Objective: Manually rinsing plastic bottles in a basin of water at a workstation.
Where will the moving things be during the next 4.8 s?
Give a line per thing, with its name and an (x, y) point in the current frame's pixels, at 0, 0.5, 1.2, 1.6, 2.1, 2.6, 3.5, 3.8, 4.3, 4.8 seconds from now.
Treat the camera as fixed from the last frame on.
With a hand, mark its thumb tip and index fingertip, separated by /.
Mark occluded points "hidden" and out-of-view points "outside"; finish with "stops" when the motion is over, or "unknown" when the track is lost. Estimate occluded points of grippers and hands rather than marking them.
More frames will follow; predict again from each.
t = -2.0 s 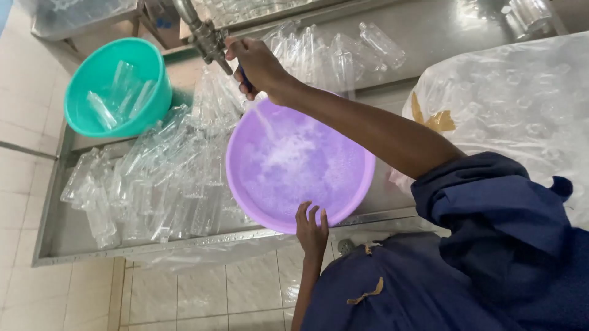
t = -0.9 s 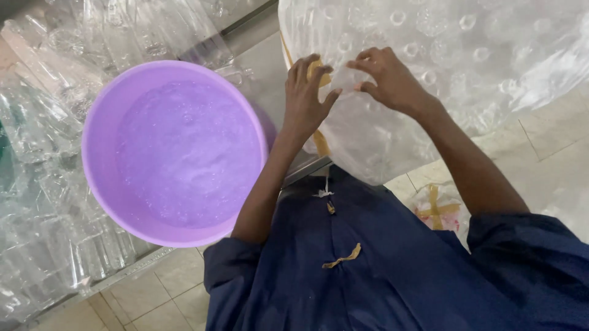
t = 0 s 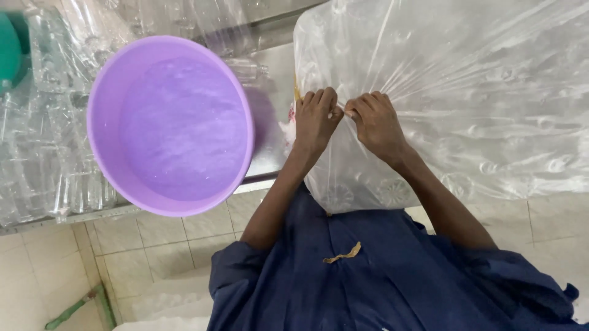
large translucent plastic bag of bottles: (437, 106) (411, 121) (357, 149) (352, 148) (412, 127) (422, 137) (335, 193) (402, 159) (389, 160) (398, 169)
left hand: (334, 109)/(331, 108) (332, 108)/(335, 102) (337, 114)/(336, 106) (349, 108)/(345, 104) (319, 76)/(319, 60) (317, 89)/(315, 46) (324, 74)/(329, 55) (326, 79)/(314, 91) (285, 71)/(277, 81) (335, 70)/(318, 68)
right hand: (344, 111)/(348, 113) (344, 116)/(348, 114) (328, 125)/(344, 117) (343, 119)/(352, 116) (344, 122)/(344, 117) (328, 87)/(333, 83) (345, 73)/(342, 71) (343, 75)/(342, 70) (365, 73)/(359, 59) (330, 58)/(335, 61)

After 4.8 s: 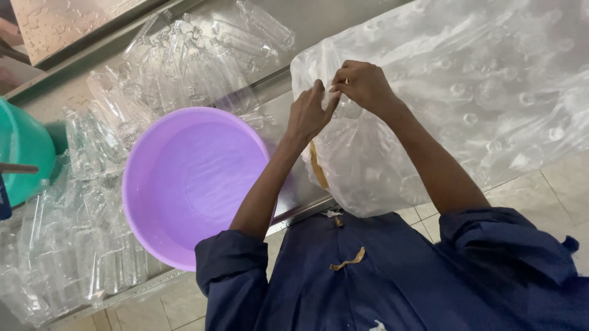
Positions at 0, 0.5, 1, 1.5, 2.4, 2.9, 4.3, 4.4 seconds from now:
large translucent plastic bag of bottles: (446, 101) (436, 92) (461, 79) (438, 82) (436, 80) (429, 101) (408, 120) (407, 123)
left hand: (339, 95)/(323, 98) (249, 111)/(253, 125) (302, 80)/(298, 64) (294, 86)/(290, 99) (347, 128)/(342, 124) (343, 143)/(330, 156) (328, 182)/(315, 189) (316, 194)/(306, 198)
right hand: (332, 87)/(336, 89) (331, 54)/(341, 59) (331, 61)/(329, 62) (302, 41)/(304, 43) (346, 112)/(340, 104) (336, 101)/(354, 119) (335, 131)/(346, 151) (344, 125)/(350, 146)

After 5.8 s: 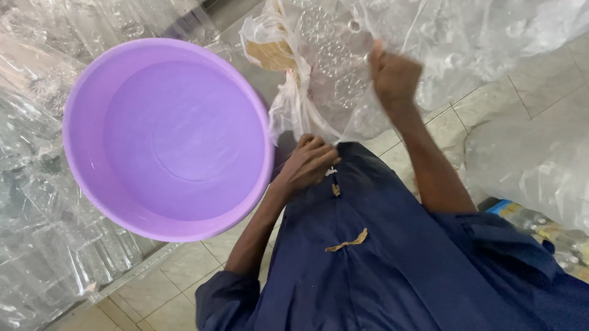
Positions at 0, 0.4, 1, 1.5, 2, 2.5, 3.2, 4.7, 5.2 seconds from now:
large translucent plastic bag of bottles: (428, 41) (421, 43) (435, 39) (439, 16) outside outside outside (371, 39) (371, 39)
left hand: (340, 159)/(331, 163) (326, 149)/(312, 142) (309, 132)/(305, 132) (293, 120)/(291, 116) (292, 119)/(289, 92) outside (243, 30)/(246, 39) (322, 20)/outside (194, 116)/(137, 93)
right hand: (376, 47)/(379, 76) (377, 51)/(394, 85) (389, 74)/(398, 99) (393, 70)/(407, 88) outside outside outside outside (218, 68)/outside

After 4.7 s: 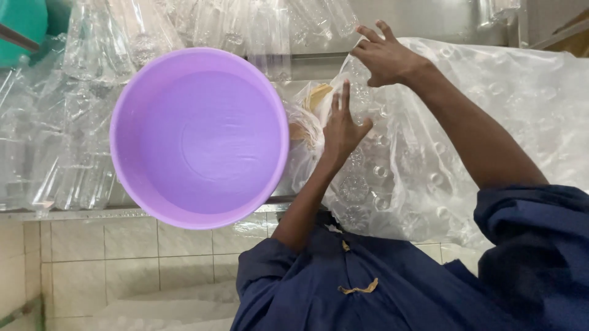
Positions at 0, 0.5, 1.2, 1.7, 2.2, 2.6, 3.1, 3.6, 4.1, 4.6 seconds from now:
clear plastic bottle: hidden (250, 115) (173, 128) (173, 128) (173, 128) (173, 128) (173, 128) (178, 143) (185, 138) (184, 144)
clear plastic bottle: hidden (260, 138) (199, 159) (199, 159) (199, 159) (199, 159) (199, 159) (196, 167) (201, 150) (199, 147)
clear plastic bottle: hidden (273, 84) (220, 118) (220, 118) (220, 118) (220, 118) (220, 118) (161, 137) (172, 117) (167, 122)
clear plastic bottle: hidden hidden hidden (305, 150) (213, 146) (224, 152) (224, 152) (230, 160) (234, 145) (226, 142)
clear plastic bottle: hidden hidden hidden (333, 170) (338, 148) (342, 133) hidden hidden hidden hidden
left hand: (369, 120)/(346, 80) (239, 130)/(212, 92) (266, 166)/(238, 132) (278, 180)/(266, 154) (208, 191)/(169, 185) (322, 210)/(303, 168) (194, 152)/(154, 120) (207, 170)/(167, 137) (213, 154)/(177, 132) (209, 154)/(178, 133)
right hand: (369, 86)/(351, 53) (279, 114)/(289, 41) (329, 196)/(348, 164) (340, 203)/(362, 170) (263, 191)/(289, 159) (323, 160)/(361, 140) (205, 131)/(232, 97) (202, 164)/(236, 138) (212, 150)/(231, 121) (207, 149)/(227, 121)

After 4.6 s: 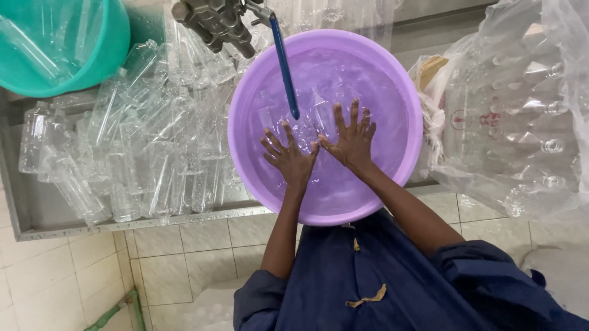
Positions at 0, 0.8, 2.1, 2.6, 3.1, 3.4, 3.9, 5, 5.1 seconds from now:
clear plastic bottle: (275, 136) (277, 131) (277, 118) (274, 120) (275, 122) (275, 123) (274, 120) (281, 126) (271, 138)
clear plastic bottle: (302, 138) (308, 125) (305, 119) (303, 119) (303, 120) (302, 122) (303, 119) (302, 119) (298, 120)
clear plastic bottle: (350, 115) (353, 104) (351, 102) (354, 100) (352, 103) (351, 104) (350, 102) (356, 105) (358, 103)
clear plastic bottle: (327, 129) (329, 118) (329, 115) (328, 114) (327, 116) (326, 117) (327, 114) stops
left hand: (317, 144)/(286, 125) (323, 137)/(289, 121) (322, 135)/(288, 118) (321, 139)/(279, 130) (320, 136)/(280, 129) (319, 140)/(282, 130) (319, 137)/(279, 133) (313, 134)/(285, 117) (295, 128)/(267, 118)
right hand: (318, 139)/(338, 106) (320, 134)/(339, 103) (321, 128)/(339, 101) (323, 127)/(341, 100) (323, 127)/(340, 100) (322, 128)/(339, 100) (321, 129)/(339, 103) (332, 123)/(344, 96) (345, 113)/(356, 91)

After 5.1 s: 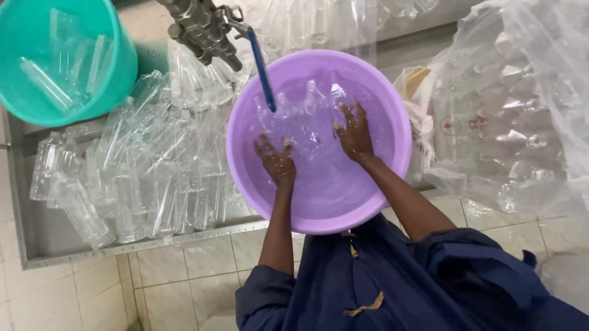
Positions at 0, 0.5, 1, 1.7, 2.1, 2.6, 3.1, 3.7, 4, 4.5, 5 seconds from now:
clear plastic bottle: (291, 133) (287, 150) (318, 152) (320, 198) (311, 201) (308, 196) (288, 199) (281, 198) (261, 203) (9, 109) (33, 78)
clear plastic bottle: (342, 110) hidden hidden hidden hidden hidden hidden (345, 151) stops
clear plastic bottle: (320, 124) (343, 139) (353, 151) (363, 192) (350, 199) (342, 199) (338, 201) (324, 204) (311, 200) (86, 91) outside
left hand: (289, 141)/(261, 132) (283, 142)/(279, 138) (312, 136)/(302, 131) (313, 184)/(322, 184) (303, 187)/(307, 176) (294, 179)/(292, 178) (269, 182)/(316, 194) (255, 185)/(301, 176) (240, 194)/(277, 185) outside/(25, 92) (268, 161)/(247, 156)
right hand: (334, 124)/(343, 102) (348, 138)/(349, 119) (346, 139)/(352, 121) (360, 198)/(347, 190) (346, 192)/(329, 188) (341, 184)/(333, 189) (340, 190)/(308, 196) (326, 198)/(338, 182) (321, 205)/(326, 181) (324, 197)/(326, 179) (364, 157)/(371, 150)

